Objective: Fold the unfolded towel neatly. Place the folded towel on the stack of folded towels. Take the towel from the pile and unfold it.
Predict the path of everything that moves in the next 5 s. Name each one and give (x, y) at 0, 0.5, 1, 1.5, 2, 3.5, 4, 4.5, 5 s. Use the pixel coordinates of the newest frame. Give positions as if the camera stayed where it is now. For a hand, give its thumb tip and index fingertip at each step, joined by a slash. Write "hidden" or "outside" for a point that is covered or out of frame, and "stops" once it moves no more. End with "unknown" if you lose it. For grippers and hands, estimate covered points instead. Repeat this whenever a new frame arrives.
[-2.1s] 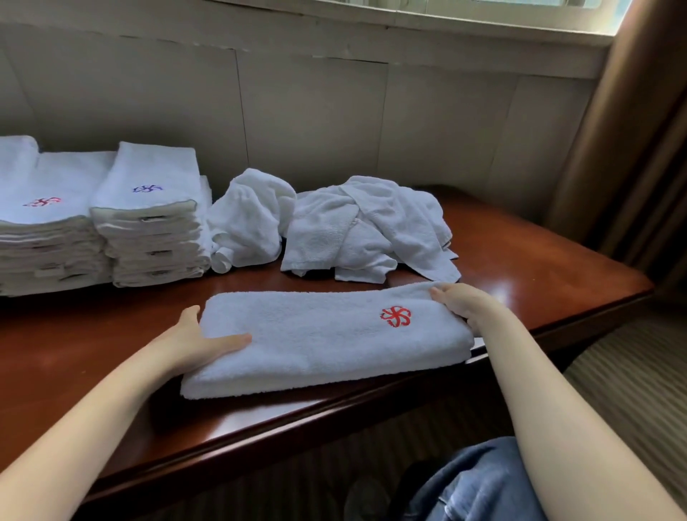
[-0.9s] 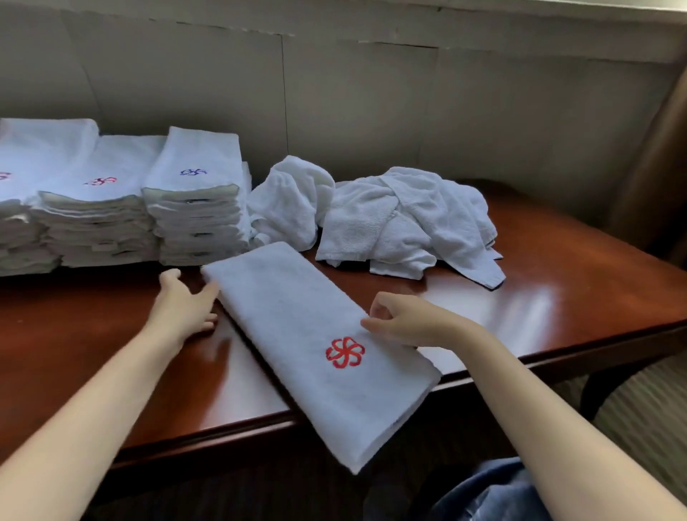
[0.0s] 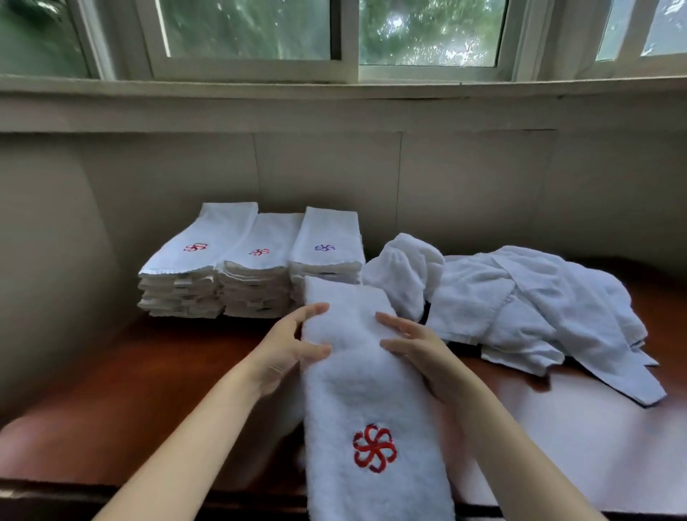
white towel with red flower logo: (367, 397) (250, 212) (267, 238) (264, 231) stops
white towel with red flower logo: (404, 274) (404, 274) (404, 274) (404, 274) (404, 274) (392, 351) (335, 336) (348, 374) (356, 429)
left hand: (330, 355)/(330, 309) (224, 154)/(210, 126) (256, 224)/(241, 225) (246, 237)/(241, 227) (252, 253)/(257, 242) (352, 354)/(346, 356) (232, 277)/(244, 269) (308, 365)/(300, 371) (297, 351)/(286, 347)
right hand: (380, 347)/(372, 316) (285, 176)/(282, 149) (286, 221)/(292, 221) (263, 233)/(271, 238) (272, 274)/(268, 250) (400, 354)/(415, 336) (441, 276)/(448, 275) (467, 329)/(460, 300) (375, 379)/(391, 396)

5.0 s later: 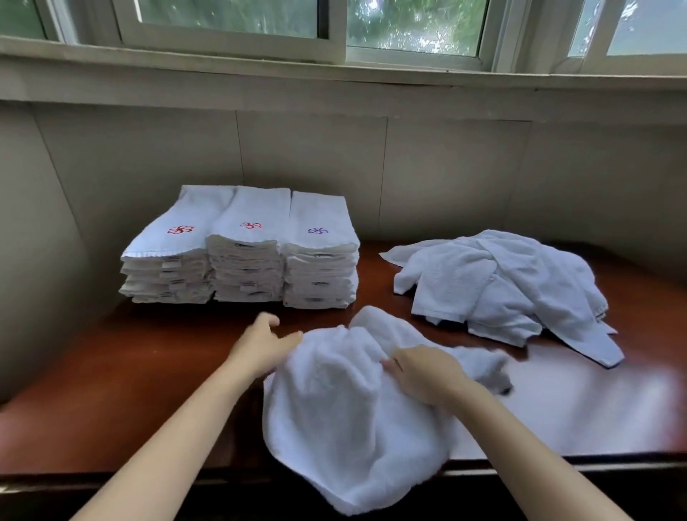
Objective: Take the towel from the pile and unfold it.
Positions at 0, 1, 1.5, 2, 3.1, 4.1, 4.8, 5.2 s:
white towel with red flower logo: (360, 403) (328, 385) (350, 410) (350, 412) (336, 342) (330, 369) (315, 366) (320, 363)
left hand: (301, 331)/(288, 328) (253, 376)/(245, 383) (172, 351)/(187, 349) (216, 369)/(218, 363) (177, 264)/(173, 279) (265, 367)/(247, 346) (298, 354)/(279, 346) (295, 346)/(276, 345)
right hand: (379, 355)/(394, 370) (424, 342)/(418, 337) (375, 355)/(389, 366) (372, 355)/(391, 372) (375, 314)/(389, 325) (446, 382)/(418, 336) (447, 292)/(443, 289) (476, 388)/(502, 384)

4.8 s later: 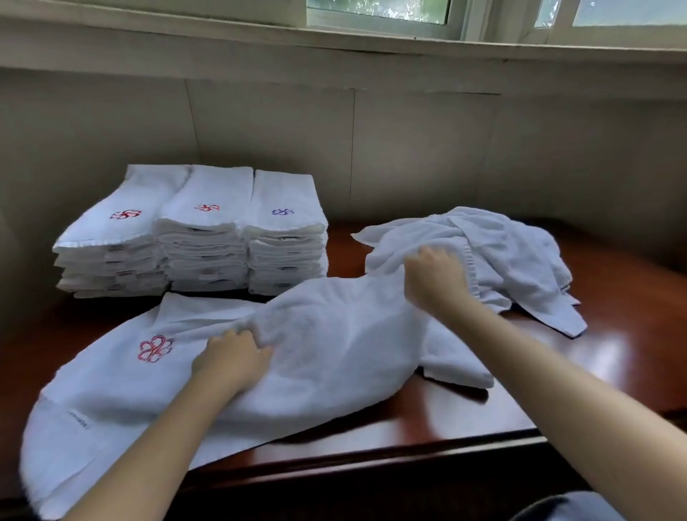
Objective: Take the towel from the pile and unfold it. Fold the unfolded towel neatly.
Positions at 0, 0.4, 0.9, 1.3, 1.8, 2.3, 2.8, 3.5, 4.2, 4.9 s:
white towel with red flower logo: (284, 354) (289, 353) (304, 344) (331, 363) (350, 351) (309, 365) (302, 380) (288, 394) (288, 351) (279, 397)
left hand: (264, 344)/(245, 337) (261, 336)/(241, 336) (267, 396)/(293, 348) (243, 389)/(249, 405) (189, 414)/(231, 376) (42, 410)/(35, 386) (152, 360)/(164, 341) (134, 302)/(143, 303) (93, 235)/(102, 223) (37, 380)/(41, 367)
right hand: (419, 272)/(414, 268) (449, 367)/(474, 360) (548, 283)/(548, 276) (544, 343)/(551, 320) (300, 366)/(295, 344) (204, 384)/(215, 360) (331, 341)/(341, 325) (372, 306)/(365, 289) (416, 223)/(422, 227) (440, 339)/(439, 324)

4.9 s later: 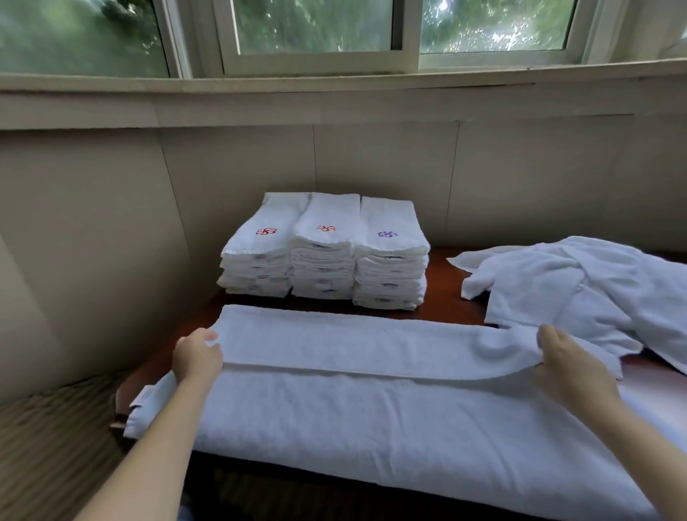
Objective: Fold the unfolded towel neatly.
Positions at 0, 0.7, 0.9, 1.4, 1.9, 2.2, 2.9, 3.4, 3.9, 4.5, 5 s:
white towel with red flower logo: (381, 397) (385, 396) (376, 397) (394, 397) (404, 401) (398, 402) (396, 400) (383, 393) (381, 394) (401, 397) (398, 366)
left hand: (210, 348)/(211, 340) (274, 325)/(264, 315) (401, 338)/(397, 332) (448, 336)/(440, 339) (484, 369)/(478, 342) (449, 353)/(442, 330) (229, 313)/(218, 325) (237, 291)/(232, 299) (243, 291)/(222, 294) (200, 361)/(172, 345) (160, 383)/(202, 354)
right hand: (549, 372)/(547, 356) (585, 356)/(606, 354) (602, 370)/(604, 344) (626, 362)/(639, 375) (681, 395)/outside (525, 363)/(529, 342) (343, 331)/(348, 328) (338, 324)/(342, 318) (324, 347)/(331, 322) (329, 510)/(308, 420) (411, 361)/(387, 329)

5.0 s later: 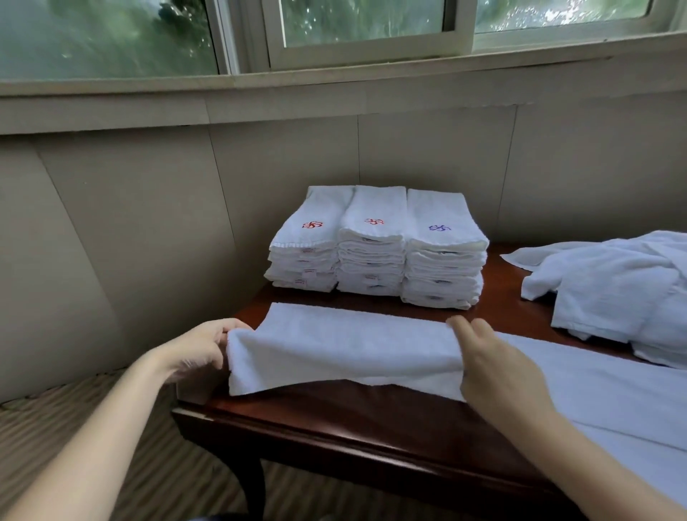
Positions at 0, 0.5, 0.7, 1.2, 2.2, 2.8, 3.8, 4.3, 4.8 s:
white towel with red flower logo: (462, 371) (450, 359) (450, 360) (457, 364) (454, 363) (468, 368) (490, 366) (528, 369) (600, 386)
left hand: (217, 372)/(255, 346) (278, 299)/(268, 325) (286, 310)/(271, 317) (360, 319)/(370, 307) (446, 316)/(447, 327) (454, 318)/(449, 324) (299, 314)/(283, 315) (527, 389)/(526, 368) (506, 355)/(468, 339)
right hand: (478, 366)/(449, 329) (429, 319)/(450, 330) (420, 321)/(442, 326) (519, 371)/(510, 358) outside (491, 345)/(495, 348) (419, 360)/(416, 330) (534, 338)/(525, 344) outside

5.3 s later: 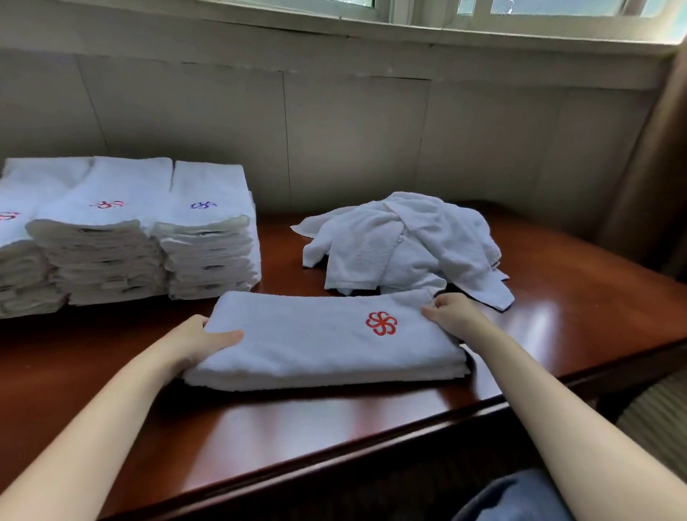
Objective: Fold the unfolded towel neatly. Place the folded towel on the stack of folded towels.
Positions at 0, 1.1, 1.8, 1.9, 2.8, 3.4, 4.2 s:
white towel with red flower logo: (331, 338) (318, 397) (240, 349) (199, 335) (78, 196) (74, 208) (50, 191)
left hand: (243, 332)/(227, 337) (262, 349)/(248, 302) (141, 301)/(150, 232) (66, 276)/(76, 197) outside outside (67, 253)/(83, 238)
right hand: (422, 311)/(438, 317) (319, 330)/(330, 316) (242, 290)/(228, 237) (193, 269)/(174, 210) (67, 163)/(47, 133) (34, 192)/(63, 176) (208, 248)/(201, 250)

